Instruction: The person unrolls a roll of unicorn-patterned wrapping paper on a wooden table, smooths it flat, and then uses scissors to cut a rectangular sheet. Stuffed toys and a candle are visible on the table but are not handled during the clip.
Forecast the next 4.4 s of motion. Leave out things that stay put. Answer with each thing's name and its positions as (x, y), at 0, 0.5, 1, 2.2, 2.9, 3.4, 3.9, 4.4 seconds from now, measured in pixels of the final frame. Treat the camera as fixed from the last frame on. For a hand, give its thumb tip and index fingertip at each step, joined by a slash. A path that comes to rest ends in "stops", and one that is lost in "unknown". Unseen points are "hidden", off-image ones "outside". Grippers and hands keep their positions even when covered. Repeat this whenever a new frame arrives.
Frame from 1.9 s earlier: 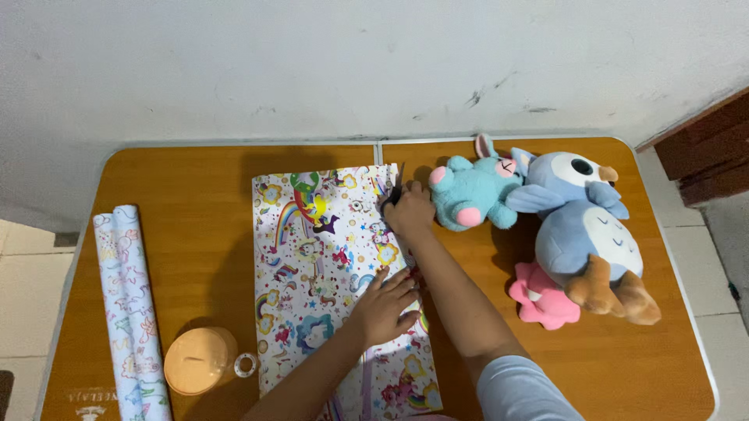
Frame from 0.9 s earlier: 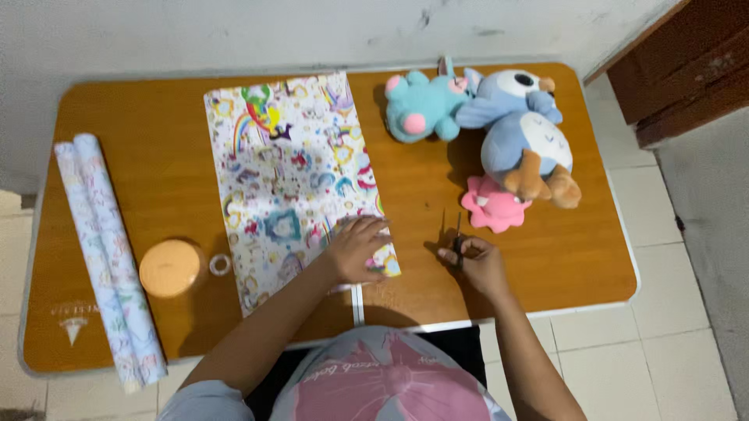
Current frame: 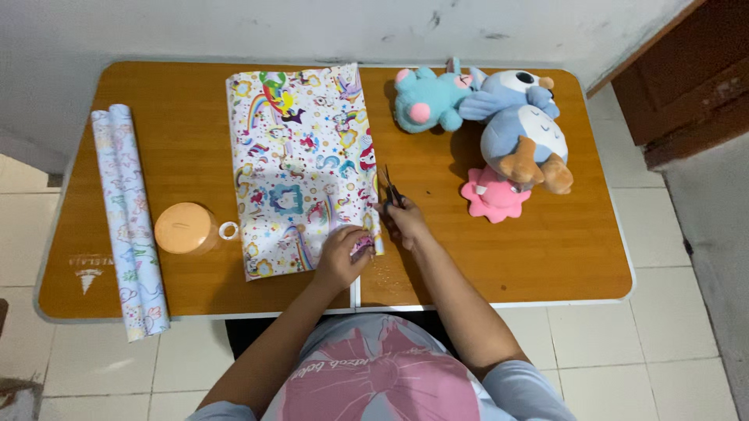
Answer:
unicorn-patterned wrapping paper sheet: (304, 170) (341, 158) (358, 157) stops
black-handled scissors: (392, 196) (401, 166) (437, 251) (413, 249) (414, 251) (416, 247) stops
left hand: (370, 250)/(366, 233) (375, 232)/(403, 241) (377, 202)/(385, 202) (396, 219)/(410, 233) (398, 224)/(409, 242) (400, 224)/(413, 241) (399, 227)/(411, 244) (398, 230)/(411, 243)
right hand: (376, 206)/(386, 208) (396, 185)/(400, 169) (421, 264)/(431, 274) (415, 250)/(397, 283) (419, 257)/(404, 287) (419, 254)/(407, 287) stops

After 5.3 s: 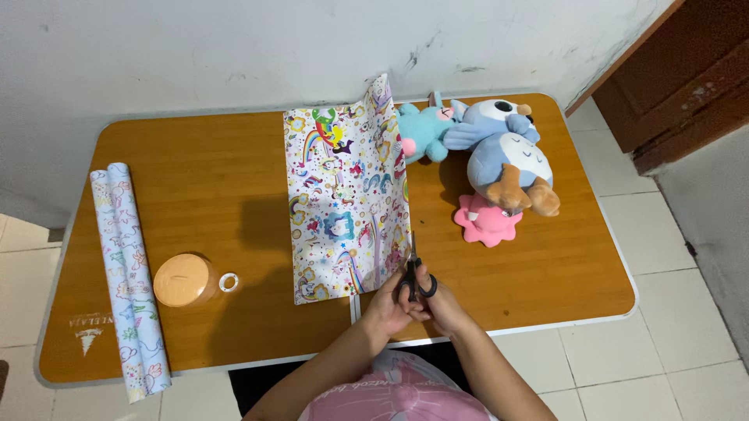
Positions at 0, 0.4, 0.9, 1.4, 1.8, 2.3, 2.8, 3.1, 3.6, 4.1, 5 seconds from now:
unicorn-patterned wrapping paper sheet: (352, 196) (353, 196) (354, 197) (354, 198) (354, 198) (370, 193) (384, 238) (366, 228) (338, 221) (346, 218) (353, 220)
black-handled scissors: (414, 271) (413, 270) (414, 267) (413, 266) (415, 264) (432, 269) (470, 275) (478, 281) (477, 293) (479, 289) (485, 250)
left hand: (400, 266)/(415, 278) (402, 266)/(409, 285) (403, 269)/(411, 282) (405, 272)/(413, 281) (406, 276)/(413, 283) (396, 319)/(384, 314) (408, 254)/(413, 229) (408, 264)/(400, 251) (410, 285)/(405, 279) (413, 274)/(406, 267) (300, 264)/(314, 253)
right hand: (427, 266)/(410, 309) (420, 270)/(409, 309) (426, 265)/(407, 306) (418, 267)/(408, 307) (424, 263)/(411, 303) (428, 279)/(437, 309) (466, 306)/(501, 301) (480, 313)/(499, 300) (488, 329)/(502, 309) (490, 320)/(501, 305) (455, 256)/(449, 247)

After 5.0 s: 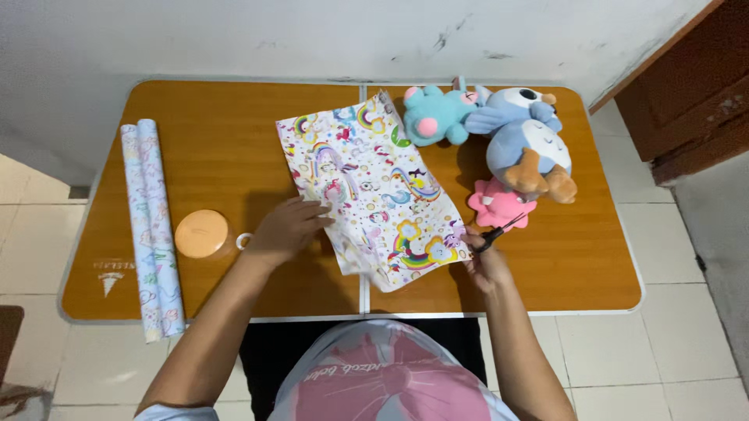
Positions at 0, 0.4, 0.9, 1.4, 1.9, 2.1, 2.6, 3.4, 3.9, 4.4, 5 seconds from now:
unicorn-patterned wrapping paper sheet: (369, 193) (369, 212) (386, 191) (388, 172) (382, 176) (381, 182) (372, 186) (374, 187) (369, 189) (371, 184) (373, 181)
black-handled scissors: (494, 234) (435, 248) (573, 226) (584, 197) (444, 282) (418, 281) (413, 278) (422, 269) (418, 272) (415, 263) (416, 261)
left hand: (316, 230)/(330, 220) (392, 232)/(382, 226) (277, 231)/(277, 223) (290, 234)/(267, 204) (386, 292)/(394, 241) (386, 290)/(392, 243) (389, 305)/(389, 244) (403, 295)/(396, 235) (390, 317)/(392, 260) (395, 289)/(393, 249) (396, 279)/(397, 267)
right hand: (465, 237)/(458, 229) (406, 270)/(422, 253) (539, 226)/(563, 223) (560, 199)/(599, 194) (429, 297)/(451, 308) (417, 292)/(430, 315) (407, 274)/(423, 311) (412, 272)/(431, 297) (412, 273)/(432, 302) (410, 265)/(421, 283) (412, 259)/(425, 288)

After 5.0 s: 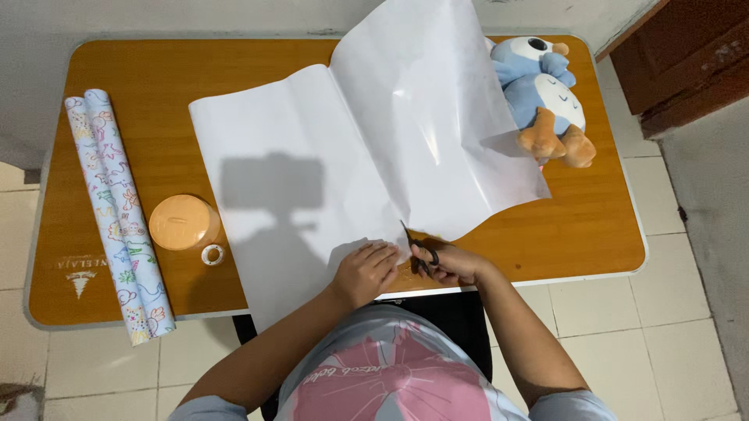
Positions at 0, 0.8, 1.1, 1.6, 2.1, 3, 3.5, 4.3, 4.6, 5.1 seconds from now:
black-handled scissors: (417, 248) (419, 240) (418, 241) (417, 243) (412, 236) (409, 228) (407, 224) (405, 220) stops
left hand: (396, 268)/(397, 255) (380, 235)/(367, 203) stops
right hand: (413, 247)/(426, 275) (414, 242)/(420, 258) (410, 241)/(413, 255) (406, 248)/(422, 266) (400, 239)/(412, 255) (399, 232)/(420, 247) (396, 227)/(423, 247) (392, 225)/(414, 244) stops

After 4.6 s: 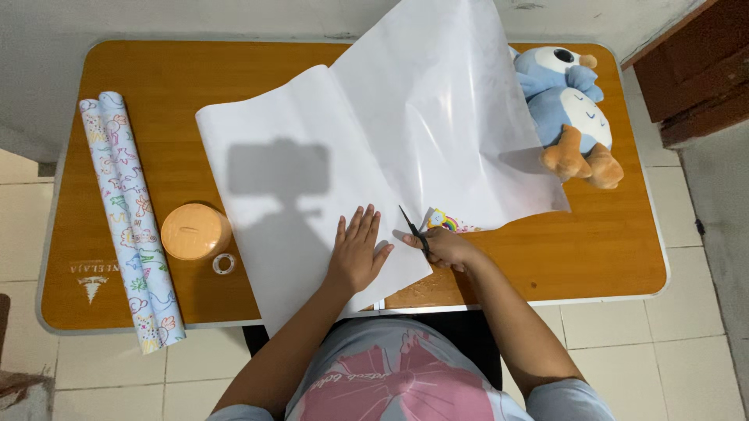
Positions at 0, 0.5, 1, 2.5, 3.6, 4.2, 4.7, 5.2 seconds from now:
unicorn-patterned wrapping paper sheet: (374, 163) (375, 163) (375, 165) (376, 173) (381, 172) (401, 180) (407, 170) (411, 171)
black-handled scissors: (415, 230) (415, 230) (413, 229) (440, 227) (432, 223) (413, 244) (407, 262) (405, 251)
left hand: (391, 246)/(375, 212) (391, 247)/(376, 214) (391, 248)/(375, 215) (398, 288)/(387, 231) (274, 214)/(271, 214) (332, 214)/(356, 191) (362, 210)/(377, 188) (388, 229)/(397, 209)
right hand: (401, 236)/(427, 257) (402, 235)/(430, 253) (401, 234)/(428, 251) (431, 231)/(421, 248) (420, 226)/(405, 233) (406, 256)/(390, 258) (420, 257)/(406, 298) (401, 249)/(404, 288)

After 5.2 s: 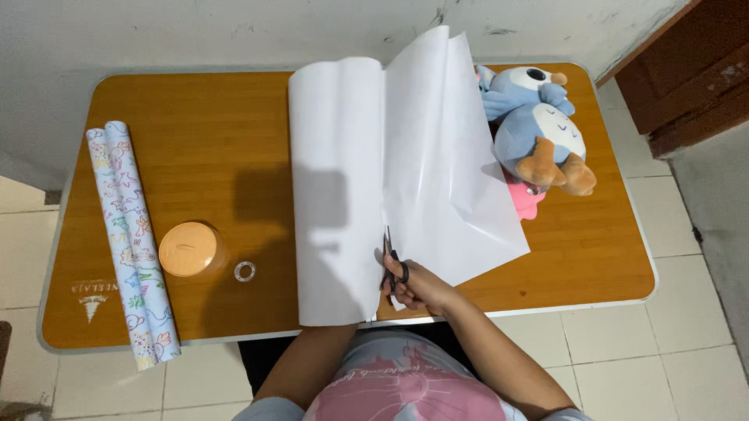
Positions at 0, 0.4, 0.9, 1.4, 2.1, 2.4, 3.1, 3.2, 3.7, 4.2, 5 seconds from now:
unicorn-patterned wrapping paper sheet: (394, 181) (401, 182) (405, 183) (404, 180) (413, 182) (419, 180) (378, 189) (372, 189) stops
black-handled scissors: (391, 257) (395, 252) (407, 244) (410, 245) (416, 249) (415, 249) (398, 258) (390, 259) (391, 255) (395, 252) (397, 251)
left hand: (374, 236)/(383, 218) (393, 252)/(398, 234) (298, 278)/(299, 255) (297, 155)/(270, 156) (337, 195)/(320, 195) (351, 204)/(327, 200) (273, 224)/(261, 214) (262, 225)/(256, 211) (302, 227)/(264, 194) (375, 231)/(376, 206) (371, 227)/(370, 202)
right hand: (387, 255)/(392, 294) (387, 251)/(392, 285) (401, 249)/(406, 277) (406, 253)/(412, 278) (414, 257)/(417, 284) (409, 253)/(415, 281) (390, 253)/(400, 288) (383, 252)/(395, 287) (385, 251)/(400, 281) (386, 251)/(402, 277) (382, 253)/(401, 273)

